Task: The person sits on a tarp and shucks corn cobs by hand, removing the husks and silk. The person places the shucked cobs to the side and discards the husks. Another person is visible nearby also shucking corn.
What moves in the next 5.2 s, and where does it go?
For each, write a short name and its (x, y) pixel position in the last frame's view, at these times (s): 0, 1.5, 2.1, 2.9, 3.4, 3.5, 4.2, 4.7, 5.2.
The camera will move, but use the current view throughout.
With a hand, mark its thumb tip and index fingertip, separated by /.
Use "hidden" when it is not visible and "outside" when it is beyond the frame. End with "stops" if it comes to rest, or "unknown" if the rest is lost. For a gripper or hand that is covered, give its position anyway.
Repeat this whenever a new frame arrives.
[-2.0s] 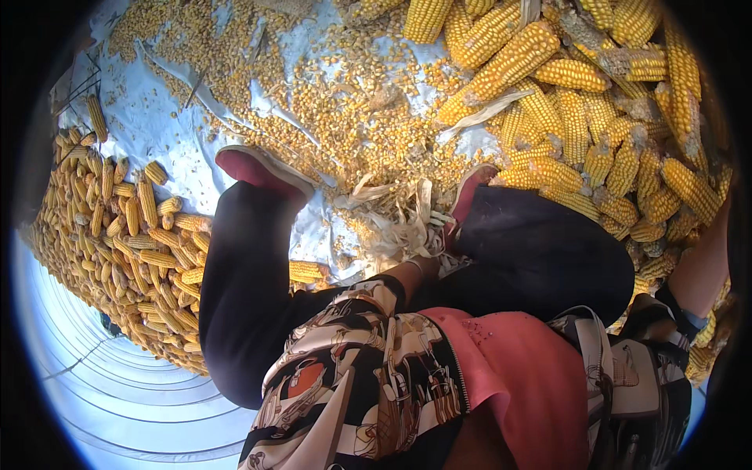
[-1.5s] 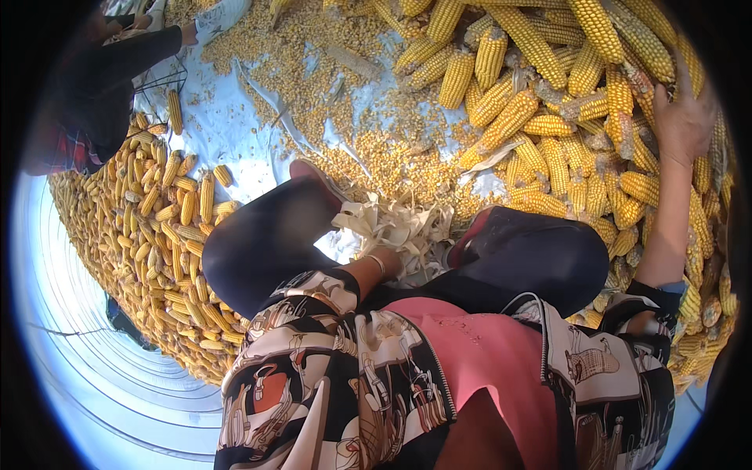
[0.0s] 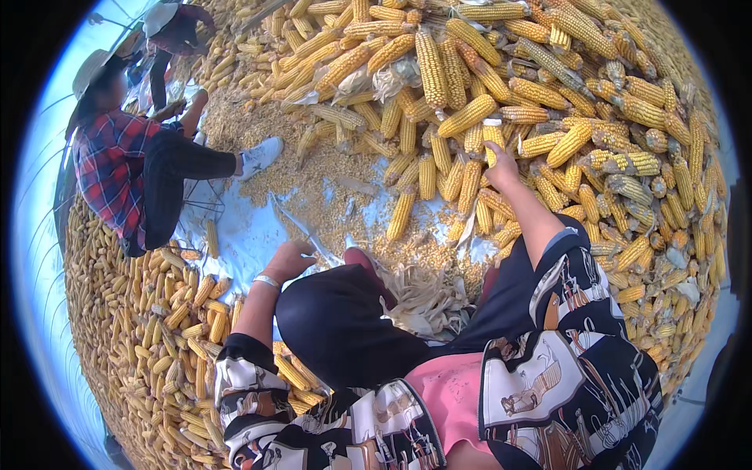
pale whitish corn cob: (338, 116) (333, 193) (334, 216) (274, 228) (212, 377) (186, 400) hidden hidden hidden
yellow corn cob: (493, 141) (357, 168) (392, 209) (333, 154) (226, 307) (185, 347) hidden hidden hidden
mostly bare corn cob: hidden hidden hidden hidden hidden hidden hidden (349, 212) (365, 208)
left hand: (312, 262)/(310, 253) (358, 202)/(359, 202) (355, 226)/(369, 218) (287, 162)/(330, 152) (226, 312)/(237, 293) (187, 362)/(189, 336) (347, 277)/(350, 274) (348, 235)/(347, 224) (361, 220)/(357, 207)
right hand: (491, 172)/(485, 143) (383, 165)/(366, 148) (396, 218)/(395, 204) (330, 180)/(354, 146) (220, 310)/(224, 303) (181, 352)/(184, 330) (417, 239)/(429, 225) (424, 245)/(423, 234) (409, 217)/(415, 189)

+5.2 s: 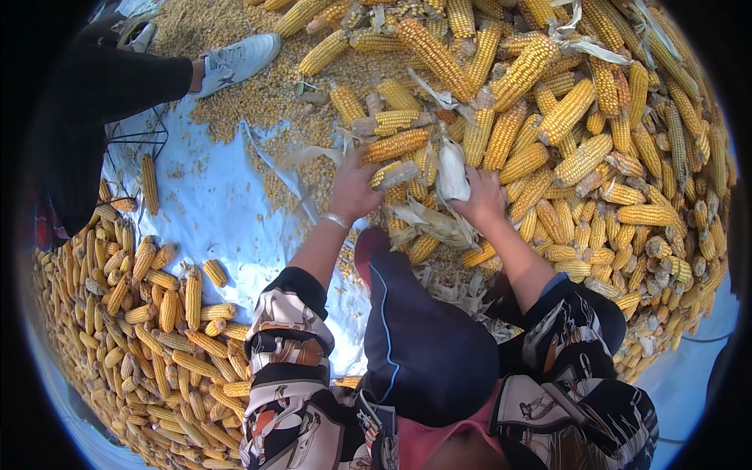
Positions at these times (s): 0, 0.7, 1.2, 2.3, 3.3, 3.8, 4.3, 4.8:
orange corn cob: (395, 146) (358, 204) (527, 224) (519, 297) (504, 310) (497, 301) (498, 299) (518, 296)
mostly bare corn cob: (394, 175) (340, 224) (513, 235) (523, 288) (511, 304) (505, 286) (506, 284) (538, 298)
corn cob with bare ends: (392, 121) (388, 145) (554, 180) (550, 246) (542, 251) (525, 237) (530, 238) (551, 253)
short corn ear with white husk: (451, 172) (462, 202) stops
left hand: (383, 189)/(378, 167) (351, 232)/(358, 223) (492, 281)/(503, 223) (523, 328)/(509, 331) (494, 325)/(470, 331) (496, 325)/(473, 335) (490, 317)/(462, 318) (500, 361)/(533, 344)
right hand: (454, 206)/(469, 170) (411, 155)/(412, 130) (546, 211)/(513, 180) (551, 260)/(531, 246) (537, 267)/(515, 264) (524, 251)/(503, 248) (524, 253)/(505, 244) (550, 264)/(527, 265)

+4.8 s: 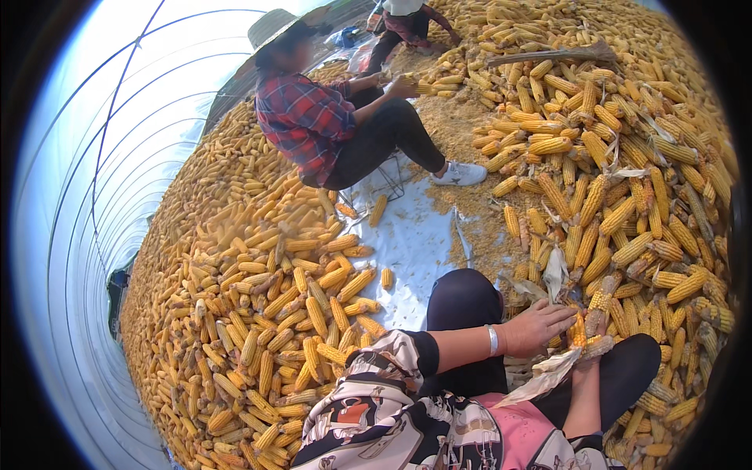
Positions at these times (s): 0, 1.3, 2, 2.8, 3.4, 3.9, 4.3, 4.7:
orange corn cob: (577, 333) (593, 331) hidden hidden hidden hidden hidden hidden
mostly bare corn cob: (593, 348) (596, 355) (577, 289) hidden hidden hidden hidden hidden
corn cob with bare ends: (602, 301) (625, 311) (573, 253) hidden hidden hidden hidden hidden
short corn ear with white husk: (556, 270) (556, 270) (556, 270) (556, 270) (555, 265) (554, 271) (609, 265) (614, 272)
left hand: (551, 341)/(573, 321) (540, 362)/(531, 362) (564, 307)/(563, 268) (497, 293)/(499, 293) (554, 279)/(551, 250) (545, 280)/(548, 279) (587, 255)/(586, 253) (616, 264)/(611, 265)
right hand: (604, 317)/(587, 314) (622, 327)/(610, 318) (577, 256)/(556, 257) (569, 318)/(570, 320) (551, 327)/(554, 325) (563, 317)/(573, 305) (584, 290)/(591, 271) (587, 293)/(599, 279)

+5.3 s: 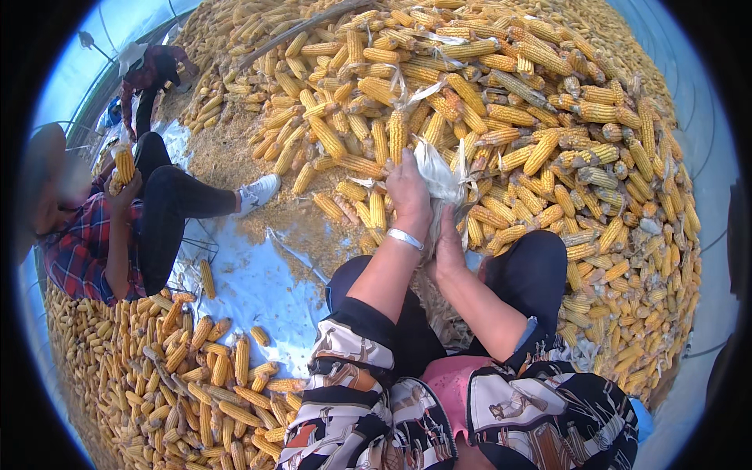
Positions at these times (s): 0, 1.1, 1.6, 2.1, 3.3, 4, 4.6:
short corn ear with white husk: (438, 188) (447, 204) (455, 200) (451, 226) (471, 236) (453, 244) (508, 241)
left hand: (401, 151)/(422, 167) (428, 178)/(427, 176) (446, 181)/(452, 193) (434, 179)/(432, 185) (463, 205)/(453, 189) (436, 174)/(446, 183) (436, 188)/(445, 196)
right hand: (456, 205)/(423, 200) (464, 190)/(448, 191) (472, 181)/(446, 189) (461, 202)/(455, 219) (471, 235)/(452, 227) (443, 262)/(440, 238) (483, 225)/(481, 210)

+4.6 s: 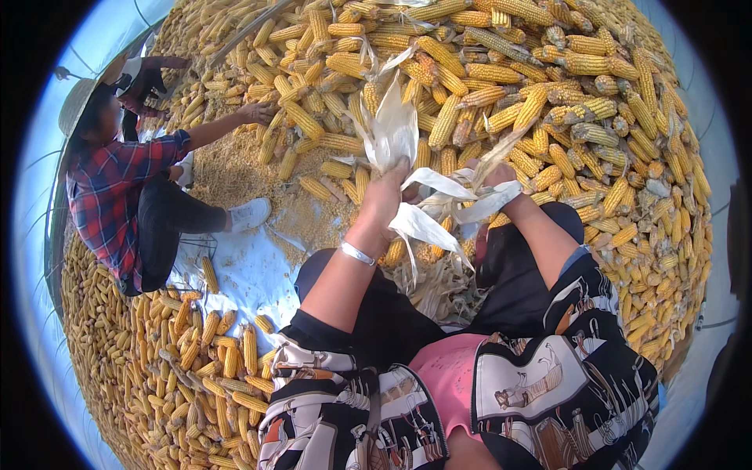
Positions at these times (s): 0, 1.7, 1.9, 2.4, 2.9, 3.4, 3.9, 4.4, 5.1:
short corn ear with white husk: (496, 209) (437, 228) (438, 244) (448, 199) (363, 203) (368, 201) (366, 182) (194, 340) hidden
yellow corn cob: (315, 188) (315, 188) (315, 188) (315, 188) (320, 186) (341, 201) (339, 181) (223, 331) hidden
yellow corn cob: hidden hidden hidden hidden (366, 181) (354, 188) (353, 162) (186, 316) hidden
left hand: (406, 160)/(418, 167) (413, 169)/(423, 183) (427, 184)/(436, 212) (375, 191)/(369, 190) (330, 187)/(325, 193) (346, 201)/(350, 203) (343, 188)/(348, 183) (200, 356)/(200, 331) (350, 233)/(346, 235)
right hand: (469, 194)/(464, 177) (434, 249)/(436, 216) (430, 260)/(427, 237) (436, 193)/(437, 190) (357, 200)/(367, 194) (364, 194)/(363, 195) (362, 167)/(357, 166) (183, 325)/(185, 302) (412, 255)/(404, 243)

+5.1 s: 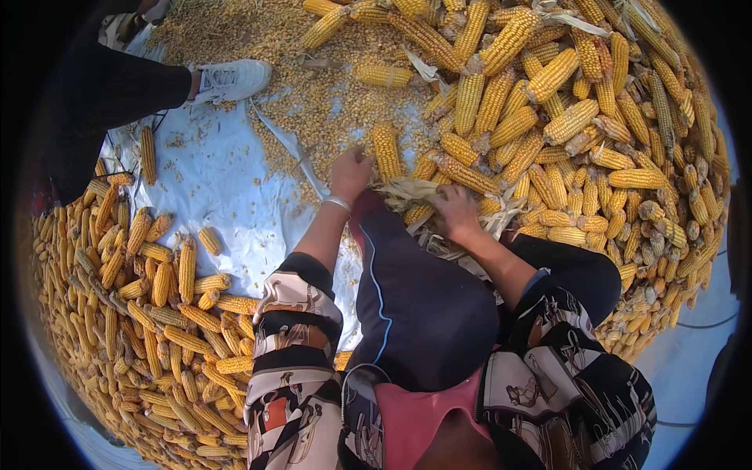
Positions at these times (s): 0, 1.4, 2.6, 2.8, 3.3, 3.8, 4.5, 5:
golden corn cob: (387, 153) (438, 188) hidden hidden hidden hidden hidden hidden
small orange corn cob: hidden hidden (209, 298) (231, 263) stops
yellow corn cob with bare tip: (383, 75) (383, 75) (383, 75) (383, 75) (385, 97) (355, 50) (336, 214) hidden
long orange corn cob: (427, 41) (427, 41) (427, 41) (427, 41) (422, 38) (449, 95) (366, 181) hidden
left hand: (372, 159)/(362, 156) (440, 184)/(443, 172) (219, 309)/(228, 292) (342, 178)/(341, 170) (377, 118)/(367, 104) (365, 58)/(355, 53) (305, 200)/(341, 173) (142, 429)/(131, 398)
right hand: (436, 220)/(433, 202) (473, 179)/(462, 160) (455, 182)/(451, 155) (486, 196)/(487, 184) (446, 62)/(448, 39) (465, 103)/(448, 101) (370, 229)/(362, 188) (308, 396)/(265, 359)

